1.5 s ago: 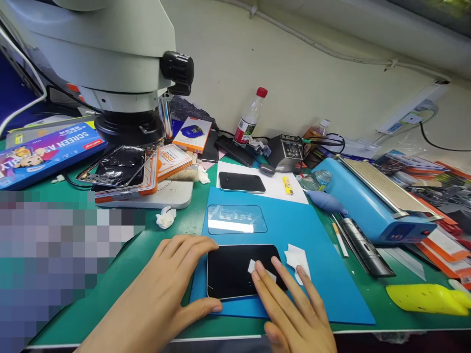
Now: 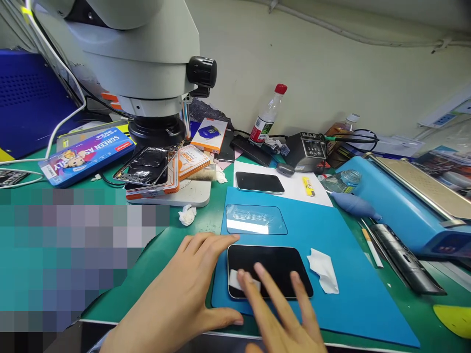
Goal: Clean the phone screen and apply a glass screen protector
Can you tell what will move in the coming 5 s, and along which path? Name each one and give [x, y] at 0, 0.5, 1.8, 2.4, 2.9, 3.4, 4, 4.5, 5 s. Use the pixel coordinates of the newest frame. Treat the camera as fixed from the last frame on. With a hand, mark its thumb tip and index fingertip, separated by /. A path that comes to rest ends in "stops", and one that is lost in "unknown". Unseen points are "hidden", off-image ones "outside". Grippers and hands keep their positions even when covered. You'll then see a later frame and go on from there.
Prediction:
small flat white cleaning wipe: [241, 280] [259, 255] [299, 268] [248, 286] [229, 289] [227, 277] [245, 261] [239, 282] [297, 270]
left hand: [231, 308]/[238, 239] [232, 306]/[239, 241] [226, 284]/[232, 237] [229, 304]/[239, 242] [224, 297]/[239, 240] [221, 294]/[238, 240] [218, 287]/[235, 241] [222, 293]/[237, 239] [225, 295]/[234, 239]
right hand: [234, 336]/[240, 272] [243, 306]/[253, 261] [295, 305]/[301, 262] [238, 348]/[253, 282] outside/[238, 288] [229, 331]/[241, 269] [229, 302]/[240, 255] [237, 319]/[246, 272] [300, 313]/[305, 272]

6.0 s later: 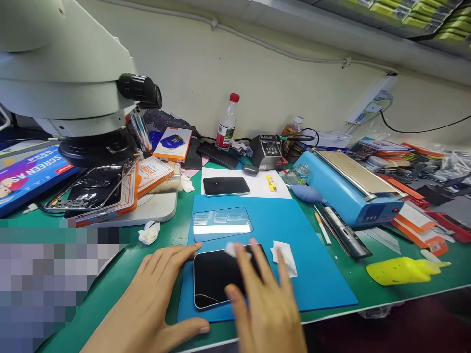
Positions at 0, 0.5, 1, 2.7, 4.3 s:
small flat white cleaning wipe: [235, 251] hidden hidden hidden [306, 249]
black-rimmed glass screen protector: [222, 224] [222, 224] [224, 221] [238, 278] [239, 268]
left hand: [195, 301]/[198, 247] [188, 265]/[191, 238] [205, 237]/[205, 204] unknown

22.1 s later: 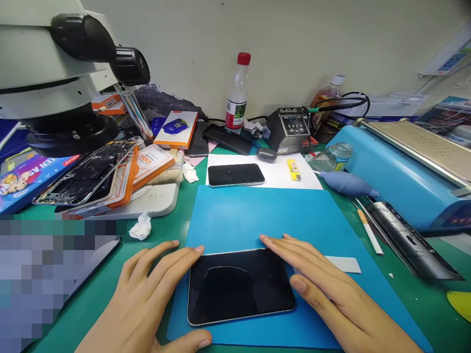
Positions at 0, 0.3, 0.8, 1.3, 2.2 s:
left hand: [200, 314]/[199, 251] [195, 302]/[201, 250] [196, 304]/[201, 252] [199, 306]/[203, 253] [200, 306]/[209, 254]
right hand: [287, 278]/[266, 242] [288, 291]/[263, 257] [289, 299]/[263, 258] [290, 308]/[265, 255] outside/[243, 277]

